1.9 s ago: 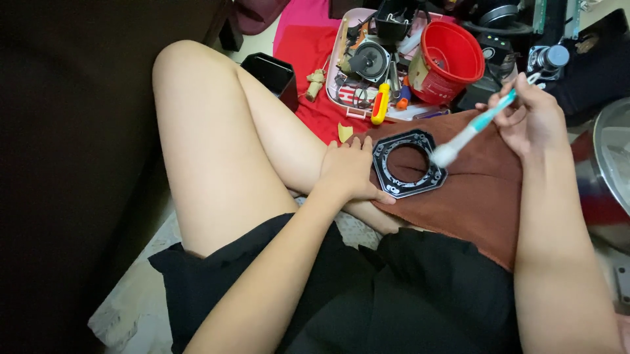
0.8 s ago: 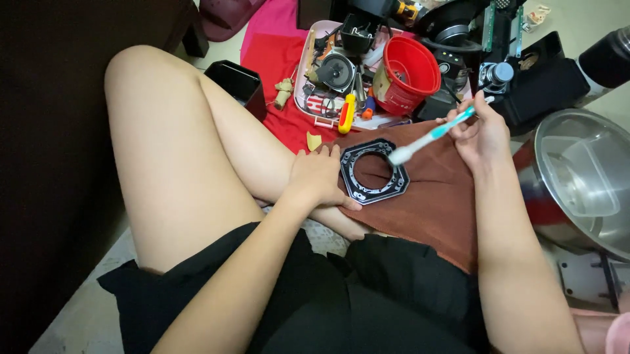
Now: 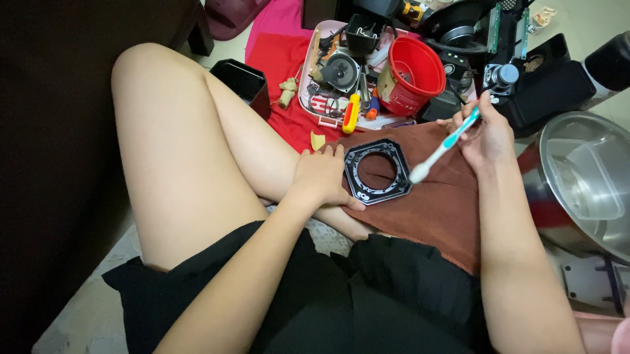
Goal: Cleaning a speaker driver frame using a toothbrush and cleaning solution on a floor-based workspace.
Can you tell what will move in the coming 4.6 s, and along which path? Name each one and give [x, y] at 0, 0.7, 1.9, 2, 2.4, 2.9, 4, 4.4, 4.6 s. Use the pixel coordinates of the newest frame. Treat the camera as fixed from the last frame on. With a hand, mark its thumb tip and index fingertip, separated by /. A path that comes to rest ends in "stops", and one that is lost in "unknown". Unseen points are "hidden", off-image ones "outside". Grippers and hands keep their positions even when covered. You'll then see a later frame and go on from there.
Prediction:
white and teal toothbrush: [451, 141] [410, 155] [418, 150] [428, 147] [420, 150] [409, 151] [406, 149] [407, 142] [425, 121]
right hand: [495, 84]/[467, 108] [430, 114]/[418, 127] [434, 107]/[424, 117] [446, 103]/[436, 111] [437, 104]/[424, 116] [429, 113]/[419, 119] [430, 114]/[421, 125] [437, 107]/[427, 117] [466, 95]/[450, 103]

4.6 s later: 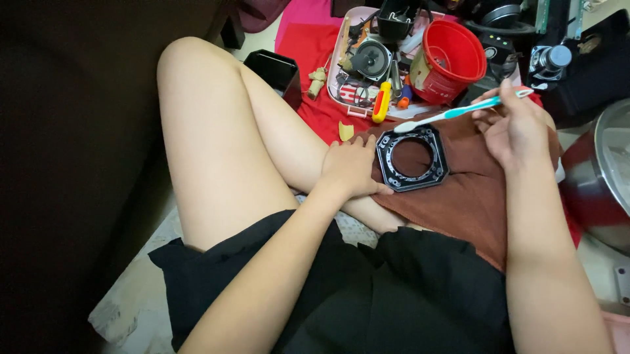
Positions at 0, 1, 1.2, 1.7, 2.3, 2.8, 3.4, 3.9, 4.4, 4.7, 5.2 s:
white and teal toothbrush: [463, 110] [471, 112] [469, 112] [459, 113] [467, 113] [458, 109] [461, 111] [471, 110] [463, 111] [468, 111] [479, 112]
right hand: [511, 82]/[492, 92] [509, 88]/[506, 89] [508, 87]/[504, 89] [492, 89]/[486, 99] [507, 89]/[502, 90] [494, 86]/[489, 89] [501, 85]/[485, 99] [512, 88]/[506, 89] [503, 91]/[493, 94] [506, 91]/[495, 95] [519, 91]/[509, 90]

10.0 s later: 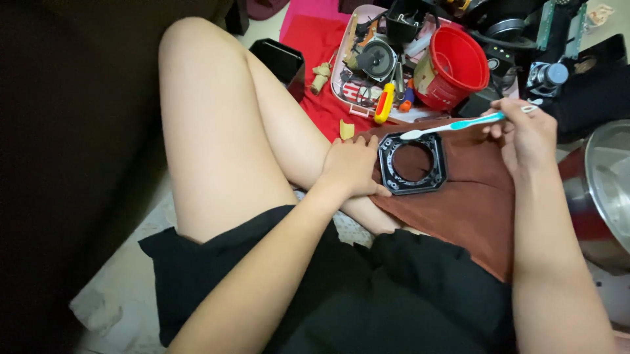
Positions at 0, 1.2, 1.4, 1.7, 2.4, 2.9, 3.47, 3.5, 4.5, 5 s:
white and teal toothbrush: [468, 123] [449, 139] [440, 143] [440, 138] [444, 142] [455, 126] [439, 134] [439, 134] [456, 136] [454, 141]
brown cloth: [463, 195] [463, 195] [463, 195] [463, 195] [463, 195] [458, 199] [454, 179] [453, 177] [455, 190] [455, 190]
left hand: [385, 194]/[370, 142] [383, 194]/[371, 139] [383, 194]/[370, 139] [384, 195]/[369, 139] [362, 183]/[361, 153] [434, 208]/[481, 183] [476, 195]/[489, 189] [473, 193]/[489, 188] [372, 143]/[366, 151] [373, 144]/[369, 144]
right hand: [507, 103]/[500, 103] [478, 101]/[467, 118] [460, 121]/[453, 123] [468, 113]/[458, 118] [467, 115]/[457, 123] [486, 105]/[472, 105] [464, 107]/[445, 118] [463, 107]/[443, 118] [468, 110]/[472, 95] [467, 107]/[469, 99]

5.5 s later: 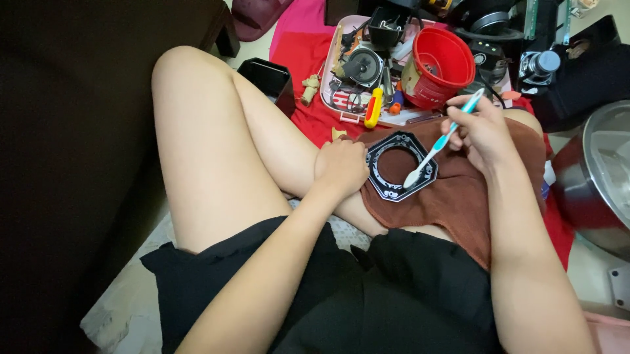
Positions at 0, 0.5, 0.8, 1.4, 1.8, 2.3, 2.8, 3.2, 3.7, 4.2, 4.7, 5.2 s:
white and teal toothbrush: [444, 140] [445, 140] [451, 137] [433, 147] [436, 146] [457, 137] [454, 142] [451, 142] [455, 140] [439, 146] [435, 149] [433, 148]
right hand: [451, 106]/[453, 98] [450, 110]/[451, 101] [463, 106]/[463, 100] [437, 119]/[439, 108] [440, 120]/[442, 109] [473, 108]/[471, 97] [465, 107]/[465, 99] [462, 106]/[461, 101] [468, 104]/[468, 99] [443, 110]/[443, 106] [437, 117]/[440, 111] [437, 121]/[437, 114]

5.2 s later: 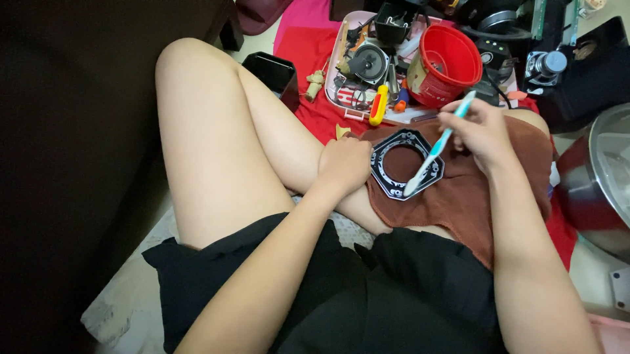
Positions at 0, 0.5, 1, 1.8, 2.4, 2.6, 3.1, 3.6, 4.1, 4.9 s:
white and teal toothbrush: [440, 145] [454, 137] [453, 134] [458, 119] [463, 111] [444, 124] [454, 120] [460, 113] [444, 126] [453, 117]
right hand: [445, 117]/[444, 110] [469, 99]/[463, 98] [454, 106]/[467, 96] [444, 113]/[460, 88] [460, 100]/[464, 84] [436, 114]/[437, 101] [448, 109]/[449, 97] [457, 101]/[461, 92] [435, 116]/[440, 106] [445, 110]/[455, 108]

